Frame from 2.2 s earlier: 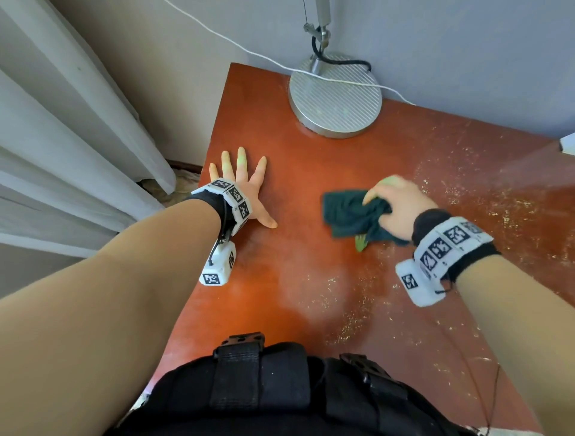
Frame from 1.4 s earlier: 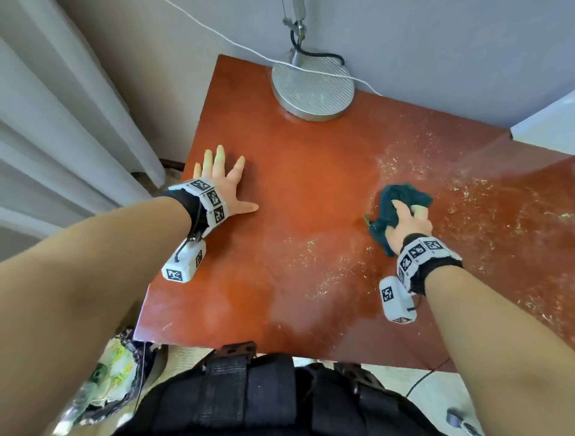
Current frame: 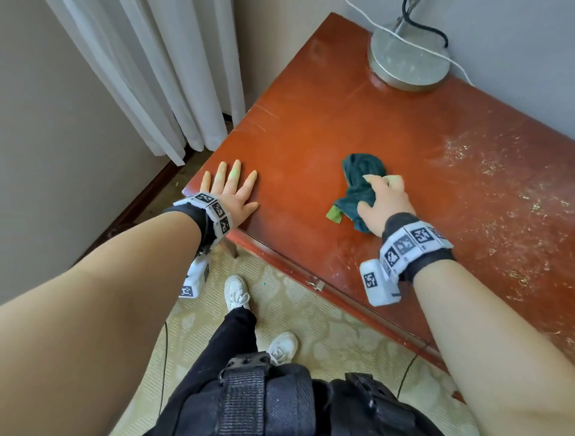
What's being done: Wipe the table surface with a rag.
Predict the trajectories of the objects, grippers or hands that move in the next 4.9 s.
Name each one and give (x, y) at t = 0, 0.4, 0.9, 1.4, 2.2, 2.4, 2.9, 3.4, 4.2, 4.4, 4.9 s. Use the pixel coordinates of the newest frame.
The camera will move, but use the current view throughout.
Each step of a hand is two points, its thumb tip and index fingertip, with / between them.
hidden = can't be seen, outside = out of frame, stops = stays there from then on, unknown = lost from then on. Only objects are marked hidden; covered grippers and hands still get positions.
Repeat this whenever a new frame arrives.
dark green rag: (359, 187) (291, 270) (367, 216) (381, 200) (257, 131) (345, 128) (327, 180) (350, 222) (442, 257) (458, 353) (491, 199)
left hand: (256, 201)/(254, 171) (253, 200)/(255, 171) (256, 200)/(255, 172) (257, 201)/(255, 170) (260, 219)/(255, 170) (260, 220)/(255, 171) (259, 219)/(256, 172) (265, 218)/(259, 172) (377, 274)/(359, 239) (377, 274)/(359, 240) (396, 270)/(361, 232)
right hand: (363, 204)/(359, 180) (315, 270)/(290, 274) (366, 246)/(367, 234) (367, 221)/(378, 194) (274, 124)/(262, 121) (351, 131)/(342, 122) (310, 198)/(309, 162) (340, 238)/(330, 213) (451, 274)/(439, 243) (468, 345)/(439, 329) (485, 219)/(487, 192)

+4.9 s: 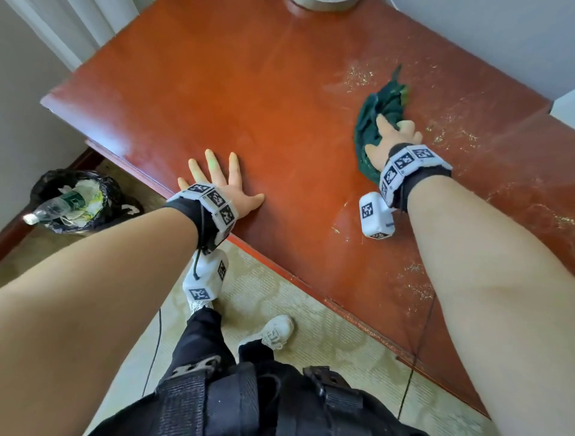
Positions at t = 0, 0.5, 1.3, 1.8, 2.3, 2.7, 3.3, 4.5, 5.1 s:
dark green rag: (379, 124) (363, 185) (354, 137) (248, 89) (268, 134) (264, 240) (450, 175) (333, 297) (425, 209)
left hand: (265, 194)/(233, 153) (259, 193)/(233, 152) (230, 177)/(208, 129) (201, 178)/(172, 111) (196, 185)/(173, 112) (198, 181)/(174, 115) (309, 222)/(291, 160) (303, 220)/(297, 156) (304, 219)/(297, 162)
right hand: (371, 145)/(380, 118) (382, 168)/(356, 172) (347, 123)/(366, 104) (251, 102)/(253, 80) (260, 120)/(262, 103) (265, 235)/(245, 215) (460, 180)/(471, 164) (352, 292)/(321, 285) (425, 229)/(427, 204)

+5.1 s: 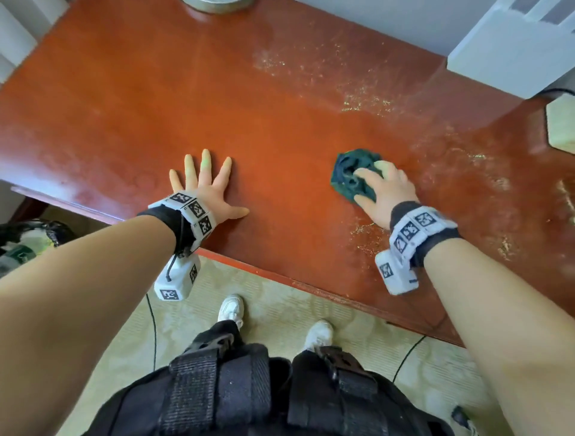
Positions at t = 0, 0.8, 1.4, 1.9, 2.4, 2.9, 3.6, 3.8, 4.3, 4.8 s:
dark green rag: (356, 174) (377, 204) (284, 179) (346, 169) (428, 292) (408, 178) (400, 281) (434, 182) (412, 303) (530, 229)
left hand: (249, 211)/(229, 158) (250, 213)/(230, 185) (251, 224)/(234, 183) (256, 217)/(236, 182) (320, 243)/(299, 209) (319, 242)/(299, 208) (322, 239)/(302, 204) (322, 240)/(302, 205) (325, 239)/(305, 206) (366, 268)/(341, 237)
right hand: (359, 192)/(357, 170) (363, 209)/(360, 180) (303, 197)/(279, 169) (372, 171)/(356, 150) (453, 254)/(412, 272) (418, 208)/(412, 169) (430, 288)/(396, 271) (442, 195)/(432, 170) (441, 315)/(407, 298) (526, 233)/(535, 213)

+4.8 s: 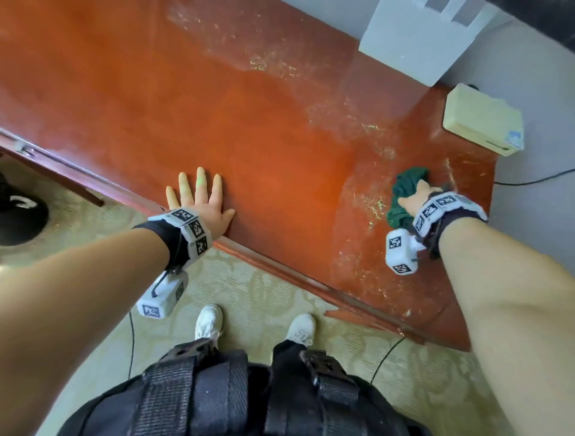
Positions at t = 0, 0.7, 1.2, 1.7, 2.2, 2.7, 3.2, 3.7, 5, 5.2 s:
dark green rag: (407, 194) (360, 236) (326, 273) (474, 224) (391, 323) (470, 233) (462, 227) (473, 358) (418, 255) (395, 212)
left hand: (233, 205)/(216, 175) (279, 220)/(249, 197) (279, 220)/(250, 195) (336, 268)/(321, 231) (336, 264)/(319, 234) (349, 269)/(332, 241) (349, 270)/(331, 241) (355, 271)/(336, 244) (365, 247)/(348, 219) (353, 221)/(336, 193)
right hand: (400, 196)/(415, 181) (379, 228)/(345, 219) (353, 273)/(322, 263) (477, 224)/(482, 205) (418, 321)/(387, 317) (495, 229)/(475, 209) (448, 241)/(449, 202) (486, 347)/(453, 364) (439, 286)/(413, 262) (410, 239)/(391, 209)

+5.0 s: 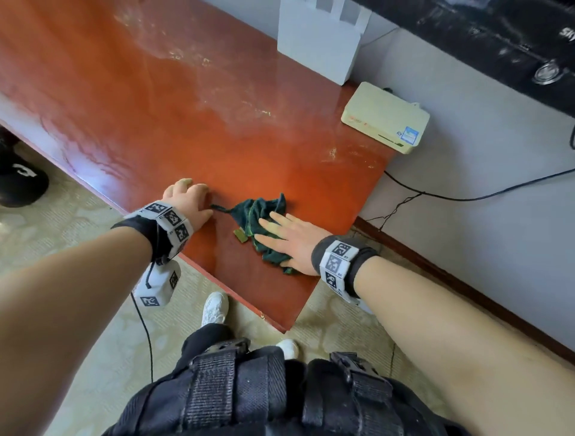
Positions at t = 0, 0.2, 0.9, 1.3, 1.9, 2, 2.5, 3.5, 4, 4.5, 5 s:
dark green rag: (261, 225) (251, 183) (383, 165) (346, 149) (297, 219) (283, 260) (286, 233) (240, 102) (279, 122) (215, 82) (220, 99)
left hand: (210, 210)/(204, 185) (209, 187)/(202, 161) (266, 165)/(273, 139) (266, 166)/(271, 141) (248, 194)/(255, 168) (241, 206)/(247, 180) (241, 242)/(245, 212) (176, 119)/(176, 80) (173, 119)/(176, 81) (145, 114)/(156, 85) (93, 110)/(96, 80)
right hand: (279, 260)/(255, 231) (263, 211)/(251, 182) (385, 177)/(398, 163) (326, 165)/(340, 142) (285, 235)/(282, 210) (278, 280)/(263, 258) (288, 253)/(274, 223) (234, 113)/(243, 89) (265, 136)/(286, 121) (216, 67)/(220, 66) (203, 125)/(226, 98)

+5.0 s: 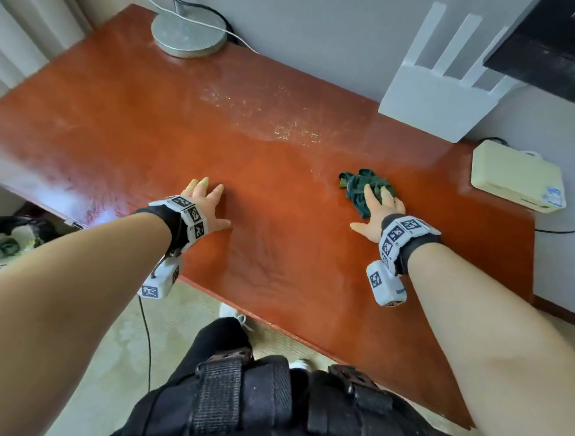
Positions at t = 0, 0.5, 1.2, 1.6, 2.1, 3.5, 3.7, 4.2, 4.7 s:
dark green rag: (366, 189) (329, 137) (381, 153) (287, 113) (271, 89) (212, 96) (270, 58) (223, 72) (210, 95)
left hand: (233, 221)/(222, 184) (212, 164)/(208, 121) (212, 165)/(209, 123) (212, 165)/(209, 123) (209, 164)/(209, 122) (191, 127)/(183, 87) (191, 127)/(183, 88) (190, 127)/(184, 87) (181, 119)/(171, 73)
right hand: (352, 220)/(367, 185) (310, 152)/(328, 131) (369, 158)/(402, 155) (289, 134)/(294, 119) (268, 88)/(273, 60) (212, 112)/(206, 98) (263, 72)/(270, 64) (214, 68)/(219, 40) (217, 107)/(199, 90)

